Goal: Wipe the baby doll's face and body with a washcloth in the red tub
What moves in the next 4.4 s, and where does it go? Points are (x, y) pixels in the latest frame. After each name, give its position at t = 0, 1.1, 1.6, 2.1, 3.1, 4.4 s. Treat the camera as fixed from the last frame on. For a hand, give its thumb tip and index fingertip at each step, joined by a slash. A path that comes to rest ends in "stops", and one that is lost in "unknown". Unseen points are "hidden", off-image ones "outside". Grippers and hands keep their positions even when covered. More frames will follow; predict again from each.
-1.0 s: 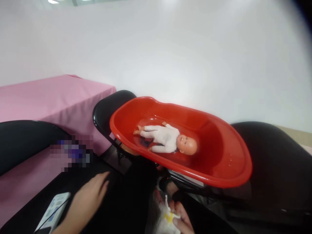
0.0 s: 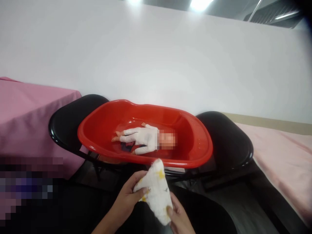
white washcloth with yellow print: (156, 192) (134, 202) (144, 226) (151, 223) (146, 211) (148, 203)
left hand: (147, 189)/(148, 174) (124, 194)/(121, 187) (107, 213)/(113, 219) unknown
right hand: (174, 210)/(163, 192) (159, 206)/(149, 202) (168, 221)/(159, 205) (169, 225)/(159, 207) (173, 197)/(172, 191) (155, 205)/(150, 194)

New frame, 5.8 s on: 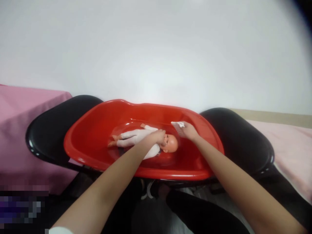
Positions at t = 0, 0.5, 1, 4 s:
white washcloth with yellow print: (178, 125) (170, 132) (169, 131) (171, 129)
right hand: (176, 124)/(176, 125) (168, 131)/(165, 133) (166, 130)/(165, 135) (170, 128)/(171, 133)

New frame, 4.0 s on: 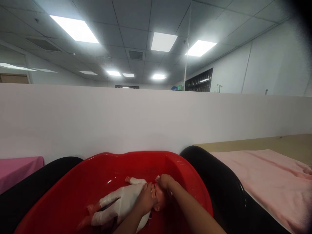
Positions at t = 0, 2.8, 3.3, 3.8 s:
white washcloth with yellow print: (158, 179) (161, 202) (164, 207) (163, 185)
left hand: (157, 201)/(157, 184) (154, 197)/(151, 182) stops
right hand: (157, 178)/(159, 184) (154, 197)/(160, 201) (158, 209)/(165, 208) (164, 193)/(165, 197)

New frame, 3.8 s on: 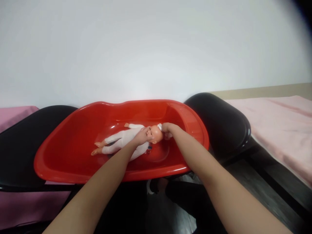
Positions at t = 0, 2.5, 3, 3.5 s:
white washcloth with yellow print: (162, 129) hidden (148, 123) (147, 128)
left hand: (154, 138)/(150, 126) (151, 136)/(151, 128) (151, 137)/(152, 132) (146, 131)/(146, 123)

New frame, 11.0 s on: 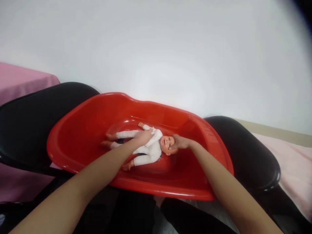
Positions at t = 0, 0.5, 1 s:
white washcloth with yellow print: hidden (128, 131) (157, 129)

